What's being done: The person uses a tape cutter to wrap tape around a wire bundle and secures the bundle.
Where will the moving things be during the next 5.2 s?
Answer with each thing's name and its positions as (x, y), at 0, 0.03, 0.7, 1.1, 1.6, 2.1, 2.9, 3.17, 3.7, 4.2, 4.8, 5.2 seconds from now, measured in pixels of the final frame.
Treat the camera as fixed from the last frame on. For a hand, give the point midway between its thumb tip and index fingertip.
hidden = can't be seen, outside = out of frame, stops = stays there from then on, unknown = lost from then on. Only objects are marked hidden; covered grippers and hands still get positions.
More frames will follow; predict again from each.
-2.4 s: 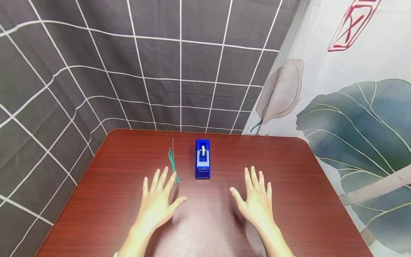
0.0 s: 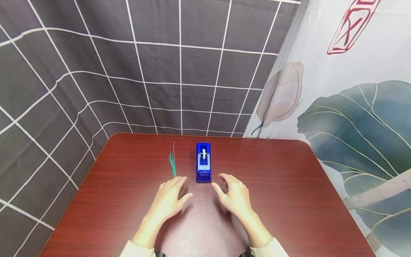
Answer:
left hand: (190, 186) (191, 186) (196, 181) (199, 177) (201, 174) stops
right hand: (218, 181) (218, 181) (215, 178) (211, 177) (210, 175) (210, 173) (209, 173) (208, 172) (207, 168) stops

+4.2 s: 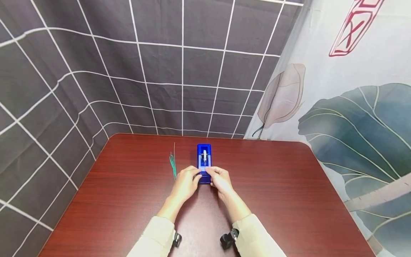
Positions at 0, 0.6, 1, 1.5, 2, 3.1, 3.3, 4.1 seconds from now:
clear tape strip: (205, 161) (205, 161) (205, 161) (204, 164) (205, 164) (204, 167) stops
right hand: (207, 169) (211, 169) (208, 170) (206, 170) (207, 169) (206, 177) (205, 179) (206, 182)

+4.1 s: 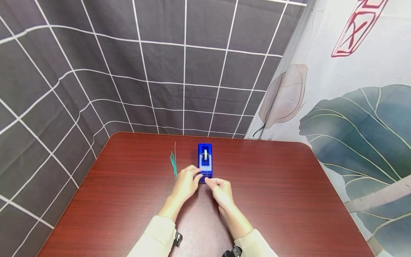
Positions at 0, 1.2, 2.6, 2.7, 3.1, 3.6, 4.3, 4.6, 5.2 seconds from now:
clear tape strip: (205, 169) (206, 172) (206, 174) (206, 174) (206, 175) (206, 176) stops
right hand: (207, 182) (207, 187) (207, 193) (206, 193) (206, 194) (207, 196) (207, 198) stops

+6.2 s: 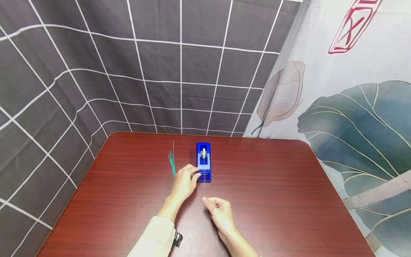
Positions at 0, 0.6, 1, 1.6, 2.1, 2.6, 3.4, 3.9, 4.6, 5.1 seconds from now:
left hand: (202, 171) (202, 171) (202, 171) (197, 168) (181, 166) (175, 168) (175, 175) (173, 175) stops

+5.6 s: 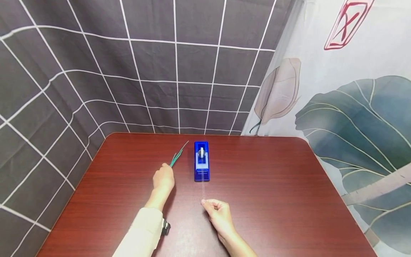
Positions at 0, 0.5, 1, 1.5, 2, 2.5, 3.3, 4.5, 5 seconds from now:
green wire bundle: (173, 162) (171, 164) (170, 164) (168, 163) (166, 164) (165, 166) (163, 171) (160, 177) (159, 179)
left hand: (168, 172) (169, 175) (168, 175) (166, 174) (163, 173) (161, 176) (159, 182) (155, 189) (153, 190)

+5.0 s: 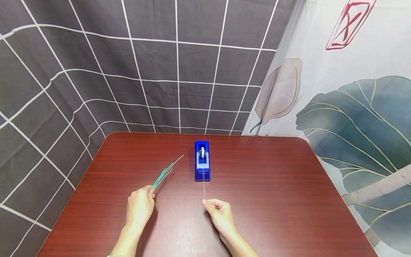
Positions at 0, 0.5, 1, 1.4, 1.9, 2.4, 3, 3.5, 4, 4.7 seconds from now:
green wire bundle: (160, 178) (161, 182) (161, 184) (162, 186) (163, 187) (163, 188) (167, 190) (172, 190) (176, 190) (182, 188)
left hand: (154, 190) (155, 194) (154, 197) (153, 198) (153, 197) (152, 198) (156, 199) (161, 200) (164, 199) (171, 198)

